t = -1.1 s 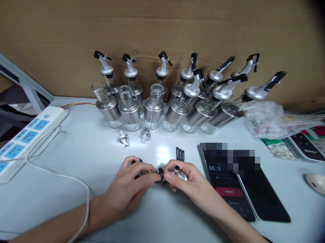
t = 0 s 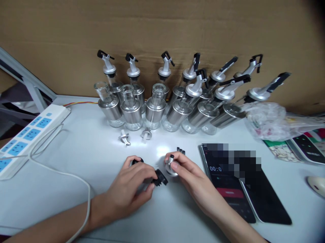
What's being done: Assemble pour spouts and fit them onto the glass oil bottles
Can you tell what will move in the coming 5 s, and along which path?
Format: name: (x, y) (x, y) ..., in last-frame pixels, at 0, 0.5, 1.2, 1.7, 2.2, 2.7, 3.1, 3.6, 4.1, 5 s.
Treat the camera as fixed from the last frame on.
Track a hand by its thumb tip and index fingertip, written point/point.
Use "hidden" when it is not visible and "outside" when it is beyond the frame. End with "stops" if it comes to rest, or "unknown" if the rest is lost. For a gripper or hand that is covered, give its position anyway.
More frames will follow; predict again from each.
silver pour spout: (171, 167) (168, 167) (166, 168) (165, 167) (163, 169) (163, 169) (162, 171) stops
left hand: (148, 180)/(156, 181) (146, 179)/(153, 180) (148, 179)/(154, 178) (150, 182)/(161, 161) (150, 181)/(161, 166) (149, 179)/(160, 167) (151, 185)/(161, 168) (154, 188)/(163, 171) (153, 187)/(162, 174) (149, 181)/(159, 168)
right hand: (169, 161)/(170, 166) (173, 159)/(172, 161) (172, 161)/(171, 160) (171, 163)/(173, 164) (169, 165)/(173, 166) (168, 165)/(172, 166) (168, 167)/(173, 169) stops

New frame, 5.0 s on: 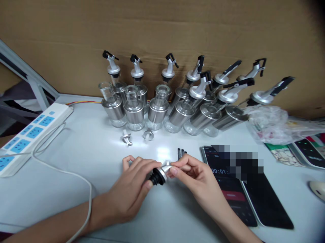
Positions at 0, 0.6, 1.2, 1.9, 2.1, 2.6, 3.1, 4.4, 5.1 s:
black ribbed stopper: (156, 178) (153, 176) (153, 184) (157, 182) (157, 182) (156, 185) (156, 189) (140, 178) hidden
silver pour spout: (163, 171) (162, 174) (160, 178) (157, 172) (156, 172) (156, 174) (156, 178) (150, 173) (149, 180)
black spout lever: (179, 153) (179, 153) (179, 153) (179, 153) (179, 153) (179, 153) (179, 153) (175, 154) (164, 179)
left hand: (151, 181)/(161, 168) (155, 180)/(161, 167) (154, 190)/(169, 169) (149, 186)/(153, 182) (148, 187)/(151, 183) (147, 192)/(148, 187) (146, 197)/(147, 191) (141, 183)/(151, 174) (149, 185)/(155, 177)
right hand: (169, 169)/(174, 171) (166, 175)/(175, 178) (161, 184)/(156, 179) (163, 190)/(158, 173) (163, 191)/(158, 173) (164, 194)/(160, 182) (164, 199)/(167, 191) (179, 161)/(177, 163) (174, 184)/(171, 189)

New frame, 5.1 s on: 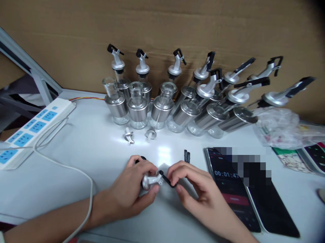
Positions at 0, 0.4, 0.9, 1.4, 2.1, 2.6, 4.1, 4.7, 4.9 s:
silver pour spout: (151, 180) (151, 179) (153, 183) stops
black spout lever: (167, 180) (166, 190) (169, 176) (164, 185) (163, 187) (161, 187) (161, 184) stops
left hand: (151, 185)/(158, 177) (153, 181)/(157, 173) (153, 182)/(160, 182) (153, 183)/(164, 178) (153, 185)/(168, 177) (151, 182)/(165, 179) (168, 201)/(163, 177) (165, 194)/(163, 180) (164, 192)/(162, 179)
right hand: (177, 185)/(174, 190) (173, 200)/(170, 198) (171, 176)/(167, 171) (164, 183)/(165, 180) (165, 187)/(167, 186) (162, 188)/(168, 185) (163, 185)/(166, 181) (164, 185)/(170, 187) (164, 182)/(167, 181)

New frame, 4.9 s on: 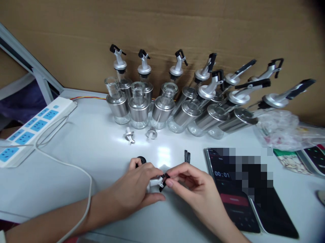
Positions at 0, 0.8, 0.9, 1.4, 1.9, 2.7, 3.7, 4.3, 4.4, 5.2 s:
silver pour spout: (155, 182) (155, 183) (155, 183) (157, 185) (157, 184) (157, 186) (155, 197) (153, 198) (153, 198) (149, 194)
black spout lever: (164, 182) (163, 184) (162, 184) (162, 187) (163, 184) (163, 186) (163, 197) (164, 199) (163, 198) (161, 195)
left hand: (164, 192)/(162, 178) (162, 197)/(157, 183) (163, 203)/(158, 184) (167, 206)/(160, 187) (166, 201)/(157, 187) (167, 206)/(158, 187) (169, 227)/(160, 202) (167, 231)/(158, 197) (166, 230)/(157, 197) (162, 212)/(155, 197)
right hand: (165, 181)/(168, 180) (161, 189)/(164, 178) (161, 190)/(164, 179) (161, 190)/(166, 182) (164, 183)/(166, 179) (163, 185)/(165, 179) (162, 200)/(163, 186) (162, 205)/(162, 187) (162, 206)/(163, 187) (161, 199)/(161, 191)

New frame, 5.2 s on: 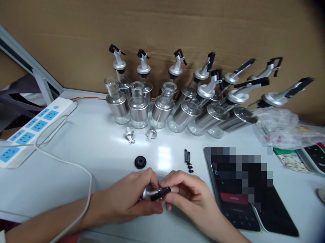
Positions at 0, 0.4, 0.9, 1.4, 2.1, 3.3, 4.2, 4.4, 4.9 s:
silver pour spout: (149, 193) (148, 192) (153, 193) (148, 203) (156, 193) hidden hidden hidden (209, 158)
black spout lever: (160, 194) (159, 189) (157, 193) (156, 209) (162, 203) (171, 98) (205, 175) (208, 170) (221, 150)
glass oil bottle with steel sleeve: (162, 109) (162, 109) (162, 109) (162, 109) (162, 109) (160, 113) (172, 174) (174, 169) (174, 169)
left hand: (162, 211)/(155, 196) (156, 196)/(156, 193) (157, 195)/(156, 198) (151, 209)/(148, 207) (151, 202)/(153, 196) (150, 173)/(158, 177) (150, 180)/(155, 183) (154, 182)/(156, 182) (154, 179)/(153, 181)
right hand: (161, 198)/(160, 191) (164, 191)/(162, 189) (162, 198)/(163, 198) (160, 219)/(162, 207) (168, 209)/(170, 200) (167, 96)/(166, 97) (191, 193)/(187, 182) (255, 195)/(229, 189) unknown

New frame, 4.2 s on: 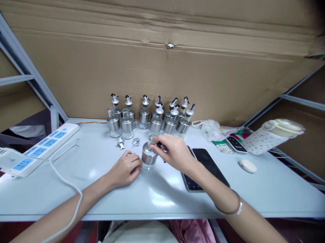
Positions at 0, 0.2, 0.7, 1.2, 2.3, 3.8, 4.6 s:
black ribbed stopper: hidden hidden (155, 139) (156, 146) hidden hidden hidden
silver pour spout: hidden hidden (157, 132) (158, 144) (156, 117) (144, 112) (144, 112)
black spout lever: (161, 145) (160, 140) (158, 126) (160, 138) (161, 112) (145, 107) (145, 107)
glass oil bottle with steel sleeve: (149, 155) (150, 153) (150, 153) (153, 160) (147, 130) (142, 126) (142, 126)
silver pour spout: (136, 142) (136, 142) (136, 142) (136, 142) (136, 142) (140, 148) (143, 156)
left hand: (137, 166)/(141, 169) (140, 165)/(141, 167) (139, 162)/(139, 165) (143, 168)/(143, 169) (139, 165)/(139, 165) (141, 166)/(142, 164) (141, 159)/(142, 153)
right hand: (151, 145)/(151, 145) (162, 131)/(159, 136) (161, 112)/(160, 123) (161, 122)/(161, 132) (145, 113)/(152, 110) (141, 147)/(140, 147) (146, 156)/(142, 153)

